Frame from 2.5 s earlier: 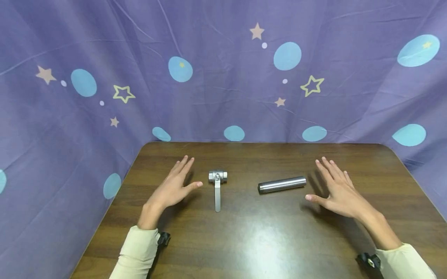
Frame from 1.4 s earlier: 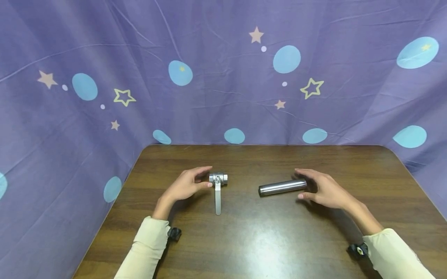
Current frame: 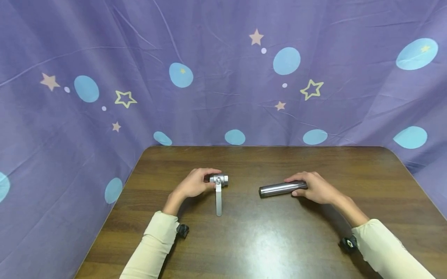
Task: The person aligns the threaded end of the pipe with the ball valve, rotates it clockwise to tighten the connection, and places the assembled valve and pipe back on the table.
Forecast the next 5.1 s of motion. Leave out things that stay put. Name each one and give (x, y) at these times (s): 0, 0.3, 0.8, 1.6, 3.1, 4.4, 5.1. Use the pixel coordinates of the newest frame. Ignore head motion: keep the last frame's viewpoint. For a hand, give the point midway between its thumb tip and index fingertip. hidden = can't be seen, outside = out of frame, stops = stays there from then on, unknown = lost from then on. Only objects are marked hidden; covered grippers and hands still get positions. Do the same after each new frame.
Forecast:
metal ball valve with lever handle: (219, 183) (219, 183) (219, 183) (223, 183) (229, 173) (241, 167) (241, 167)
threaded steel pipe: (283, 188) (283, 188) (283, 188) (285, 189) (282, 172) (280, 166) (279, 165)
left hand: (213, 178) (214, 178) (214, 179) (217, 178) (223, 169) (234, 162) (235, 163)
right hand: (283, 188) (283, 187) (283, 188) (285, 187) (285, 171) (284, 164) (282, 163)

